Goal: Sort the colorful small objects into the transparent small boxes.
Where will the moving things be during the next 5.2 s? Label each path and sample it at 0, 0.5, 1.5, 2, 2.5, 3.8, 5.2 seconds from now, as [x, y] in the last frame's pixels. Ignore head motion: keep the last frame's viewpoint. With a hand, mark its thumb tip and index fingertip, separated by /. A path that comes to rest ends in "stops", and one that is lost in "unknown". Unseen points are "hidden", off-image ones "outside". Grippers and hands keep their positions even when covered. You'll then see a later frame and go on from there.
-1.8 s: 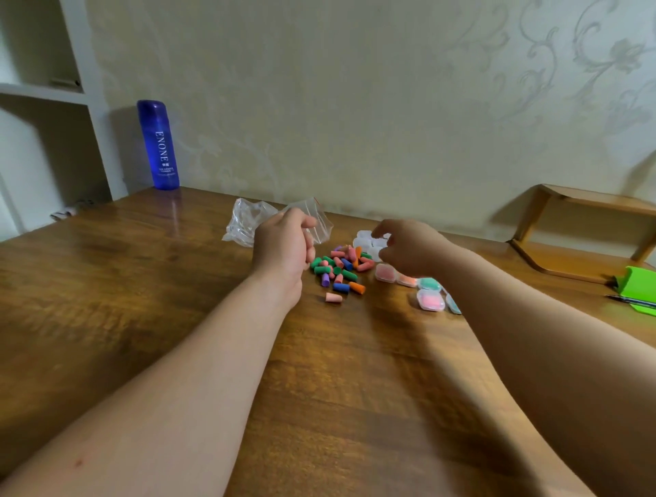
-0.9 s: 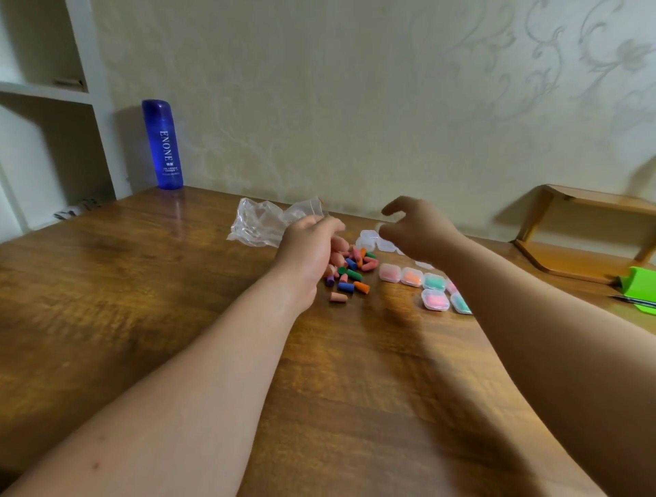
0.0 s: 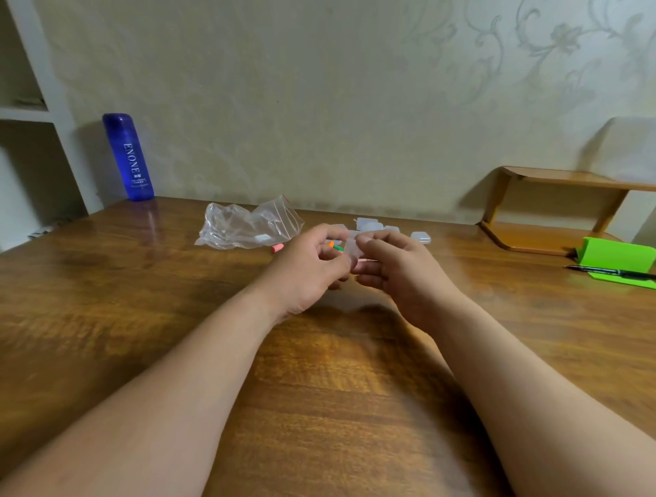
small transparent box: [352, 248] [344, 240] [345, 250] [344, 252] [352, 244] [284, 238] [304, 240]
left hand: [352, 258]/[352, 236] [345, 252]/[343, 235] [350, 259]/[356, 239] [350, 265]/[349, 251] [339, 259]/[341, 243] [285, 233]/[296, 234] [294, 207]/[330, 231]
right hand: [362, 241]/[355, 244] [356, 251]/[356, 245] [352, 251]/[357, 251] [351, 254]/[355, 253] [373, 240]/[366, 244] [369, 241]/[359, 240] [308, 242]/[308, 243]

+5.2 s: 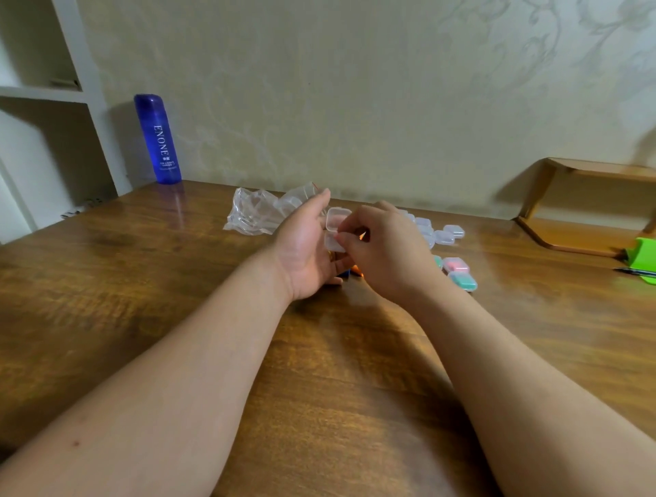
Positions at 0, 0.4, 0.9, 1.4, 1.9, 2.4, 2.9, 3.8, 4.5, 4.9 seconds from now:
small transparent box: [336, 229] [336, 225] [300, 212] [305, 212] [310, 218] [332, 225] [334, 223] [330, 234] [340, 229] [407, 223]
pink foam earplug: hidden [332, 243] [301, 227] [306, 227] [310, 232] [334, 239] [334, 239] [329, 238] [378, 230] [407, 225]
pink foam earplug: hidden hidden hidden hidden [350, 237] [333, 217] [334, 233] [330, 233] [378, 225] [407, 220]
left hand: [328, 193]/[363, 221] [333, 186]/[363, 221] [287, 180]/[313, 201] [293, 181]/[318, 201] [299, 187]/[325, 209] [326, 204]/[348, 216] [322, 204]/[347, 212] [326, 201]/[343, 219] [346, 224]/[353, 221] [342, 200]/[343, 209]
right hand: [341, 231]/[341, 232] [335, 235]/[334, 234] [366, 234]/[359, 232] [333, 256]/[341, 251] [346, 243]/[355, 236] [347, 226]/[343, 218] [353, 221]/[338, 215] [329, 242]/[337, 231] [340, 244]/[348, 206] [398, 225]/[405, 204]

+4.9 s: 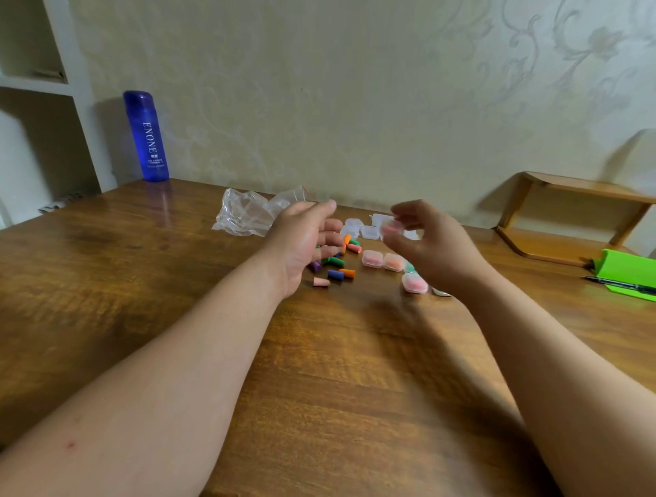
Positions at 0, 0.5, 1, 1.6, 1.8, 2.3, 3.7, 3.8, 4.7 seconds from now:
small transparent box: [393, 229] [388, 271] [391, 277] [394, 281] [394, 281] [394, 281] hidden hidden hidden
small transparent box: hidden hidden hidden hidden hidden hidden [357, 252] [357, 253] [353, 236]
pink foam earplug: [393, 231] [388, 273] [391, 278] [394, 284] [394, 284] [394, 284] hidden hidden hidden
pink foam earplug: [393, 225] [388, 268] [391, 273] [395, 279] [395, 279] [395, 279] hidden hidden hidden
left hand: [331, 205]/[332, 213] [329, 208]/[333, 211] [320, 208]/[326, 211] [296, 201]/[312, 204] [292, 201]/[309, 205] [294, 201]/[311, 205] [362, 255]/[359, 243] [363, 255]/[359, 244] [359, 246]/[355, 222]
right hand: [384, 230]/[391, 211] [382, 276]/[383, 260] [386, 274]/[391, 253] [368, 229]/[350, 222] [342, 219]/[337, 218] [338, 211]/[343, 220] [362, 244]/[361, 244] [365, 241]/[360, 243] [389, 222]/[374, 240]

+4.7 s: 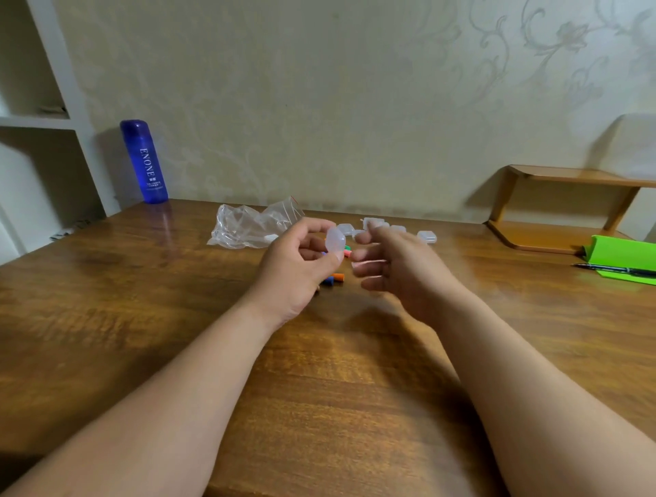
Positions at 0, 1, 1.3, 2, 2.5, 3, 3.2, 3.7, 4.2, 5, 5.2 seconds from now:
small transparent box: [335, 242] [338, 255] [328, 263] [329, 250] [352, 259] [338, 273] [316, 256] [272, 243] [263, 241] [291, 242] [292, 243]
green foam earplug: [326, 267] [326, 267] [326, 267] [326, 267] [326, 267] [326, 267] [326, 267] [326, 267] [326, 267] [302, 233] [290, 254]
left hand: [341, 251]/[337, 228] [339, 260]/[342, 243] [333, 273]/[336, 254] [320, 261]/[326, 241] [354, 302]/[376, 285] [339, 278]/[367, 261] [327, 248]/[343, 248] [273, 218]/[291, 228] [259, 221]/[282, 231] [281, 218]/[308, 234] [285, 219]/[307, 236]
right hand: [370, 225]/[357, 244] [345, 243]/[347, 245] [332, 258]/[339, 260] [347, 247]/[347, 243] [354, 236]/[348, 246] [349, 240]/[344, 243] [347, 224]/[340, 240] [351, 230]/[346, 232] [334, 253]/[326, 247] [314, 233]/[310, 232] [303, 251]/[301, 252]

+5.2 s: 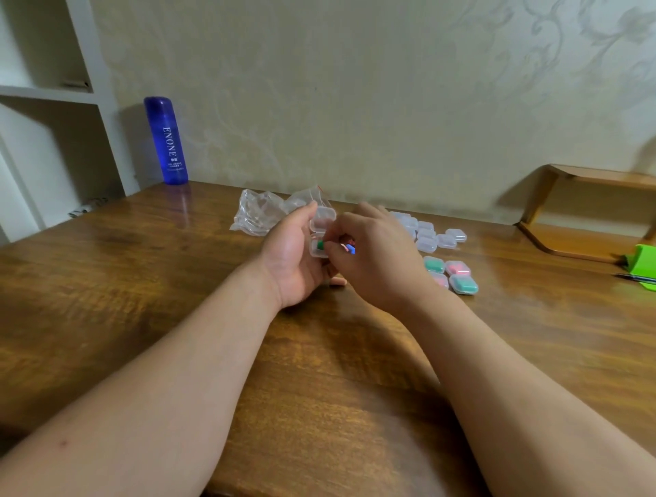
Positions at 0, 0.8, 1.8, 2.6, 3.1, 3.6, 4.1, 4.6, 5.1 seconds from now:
small transparent box: [322, 233] [289, 229] [311, 233] [324, 239] [322, 242] [335, 241] [340, 243] [387, 261] [388, 274]
green foam earplug: [321, 245] [292, 246] [310, 250] [323, 254] [321, 252] [335, 244] [360, 253] [385, 261] [387, 277]
green foam earplug: [345, 262] [345, 262] [358, 235] [325, 248] [323, 246] [335, 240] [362, 249] [386, 257] [388, 273]
left hand: [316, 207]/[340, 227] [278, 205]/[310, 217] [300, 210]/[332, 226] [317, 216]/[345, 233] [309, 203]/[353, 235] [339, 229]/[359, 235] [348, 228]/[361, 235] [335, 213]/[341, 222] [329, 214]/[336, 219]
right hand: [333, 243]/[331, 243] [368, 241]/[362, 235] [366, 241]/[365, 229] [343, 236]/[330, 231] [336, 224]/[327, 226] [334, 250]/[346, 214] [348, 243]/[344, 219] [383, 261]/[379, 242] [385, 257]/[389, 250]

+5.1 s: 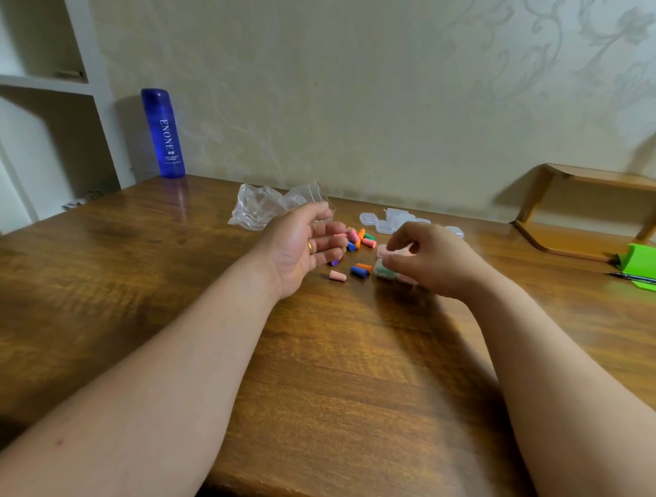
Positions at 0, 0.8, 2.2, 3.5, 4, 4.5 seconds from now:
left hand: [329, 209]/[335, 215] [310, 203]/[323, 209] [377, 236]/[381, 216] [374, 242]/[377, 227] [361, 227]/[371, 220] [364, 265]/[382, 244]
right hand: [383, 253]/[388, 246] [411, 224]/[396, 199] [391, 218]/[380, 225] [377, 229]/[382, 238] [394, 223]/[382, 225] [391, 221]/[386, 224]

